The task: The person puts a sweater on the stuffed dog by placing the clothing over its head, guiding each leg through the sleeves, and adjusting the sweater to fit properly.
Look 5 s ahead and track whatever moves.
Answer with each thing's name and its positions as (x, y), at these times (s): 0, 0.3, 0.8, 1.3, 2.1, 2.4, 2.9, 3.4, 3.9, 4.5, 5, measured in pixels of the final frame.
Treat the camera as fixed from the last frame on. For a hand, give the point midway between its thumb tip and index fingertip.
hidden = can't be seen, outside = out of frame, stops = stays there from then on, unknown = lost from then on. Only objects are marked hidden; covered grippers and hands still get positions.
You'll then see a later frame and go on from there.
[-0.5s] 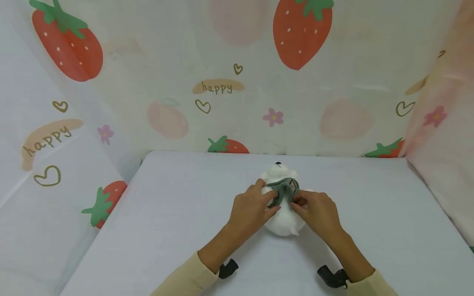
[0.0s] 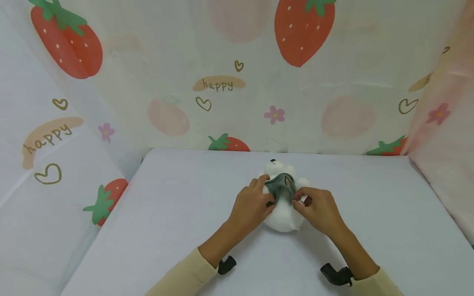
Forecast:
white stuffed dog: (281, 197) (283, 197) (283, 197) (279, 197) (279, 196) (279, 195) (284, 194) (284, 194) (285, 195) (282, 191) (276, 179)
left hand: (269, 200) (261, 200) (254, 204) (251, 208) (261, 193) (258, 189) (266, 189) (264, 189) (265, 194) (263, 185) (262, 182)
right hand: (288, 199) (292, 199) (298, 201) (298, 209) (272, 190) (274, 190) (272, 191) (286, 182) (294, 187) (290, 185) (283, 181)

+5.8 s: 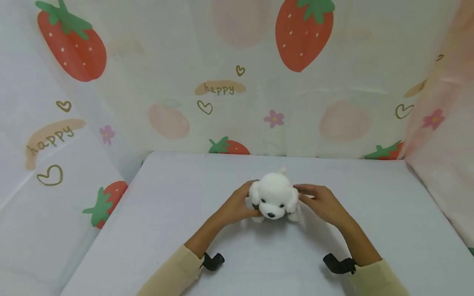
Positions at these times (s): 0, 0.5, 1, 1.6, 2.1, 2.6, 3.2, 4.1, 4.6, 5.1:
small green sweater: (257, 208) (264, 195) (270, 182) (270, 184) (257, 213) (257, 212) (256, 211) hidden hidden (267, 183)
left hand: (259, 193) (264, 193) (265, 194) (264, 198) (258, 185) (260, 183) (252, 184) (260, 203) (260, 191) (262, 196)
right hand: (286, 189) (274, 183) (274, 184) (272, 185) (279, 183) (279, 184) (285, 186) (279, 205) (275, 183) (267, 181)

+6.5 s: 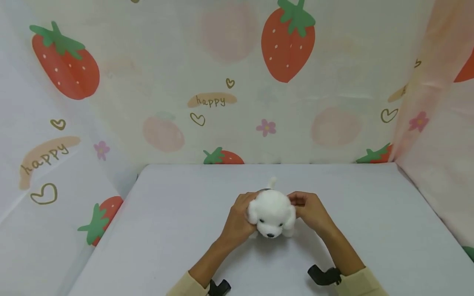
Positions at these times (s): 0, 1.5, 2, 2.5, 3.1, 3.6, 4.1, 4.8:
small green sweater: (264, 191) hidden (249, 222) (249, 225) (264, 192) (264, 193) (249, 228) (258, 196)
left hand: (260, 203) (253, 202) (246, 209) (245, 207) (252, 221) (248, 223) (242, 215) (239, 211)
right hand: (280, 202) (266, 201) (267, 199) (263, 201) (266, 211) (268, 207) (276, 211) (283, 211)

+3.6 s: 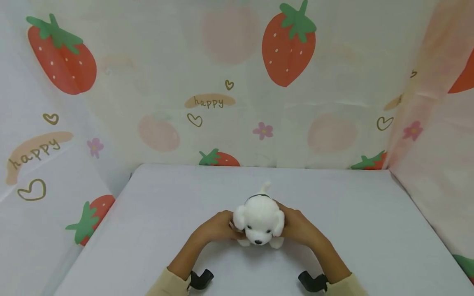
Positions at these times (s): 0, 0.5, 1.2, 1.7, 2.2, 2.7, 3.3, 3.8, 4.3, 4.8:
small green sweater: (259, 196) (244, 231) (253, 198) (255, 196) (248, 200) (258, 196) (256, 230) (246, 228) (252, 229) (244, 228)
left hand: (242, 226) (237, 217) (234, 214) (241, 203) (244, 200) (245, 203) (241, 192) (247, 201) (238, 202) (239, 202)
right hand: (263, 210) (271, 214) (278, 215) (270, 202) (265, 199) (266, 204) (265, 196) (265, 201) (270, 205) (271, 205)

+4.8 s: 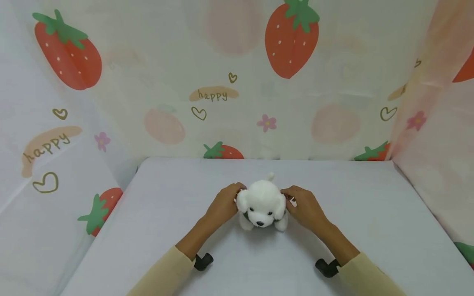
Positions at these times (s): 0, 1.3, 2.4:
small green sweater: (249, 218) (250, 221) (253, 189)
left hand: (244, 194) (238, 207) (235, 203)
right hand: (274, 195) (282, 198) (282, 203)

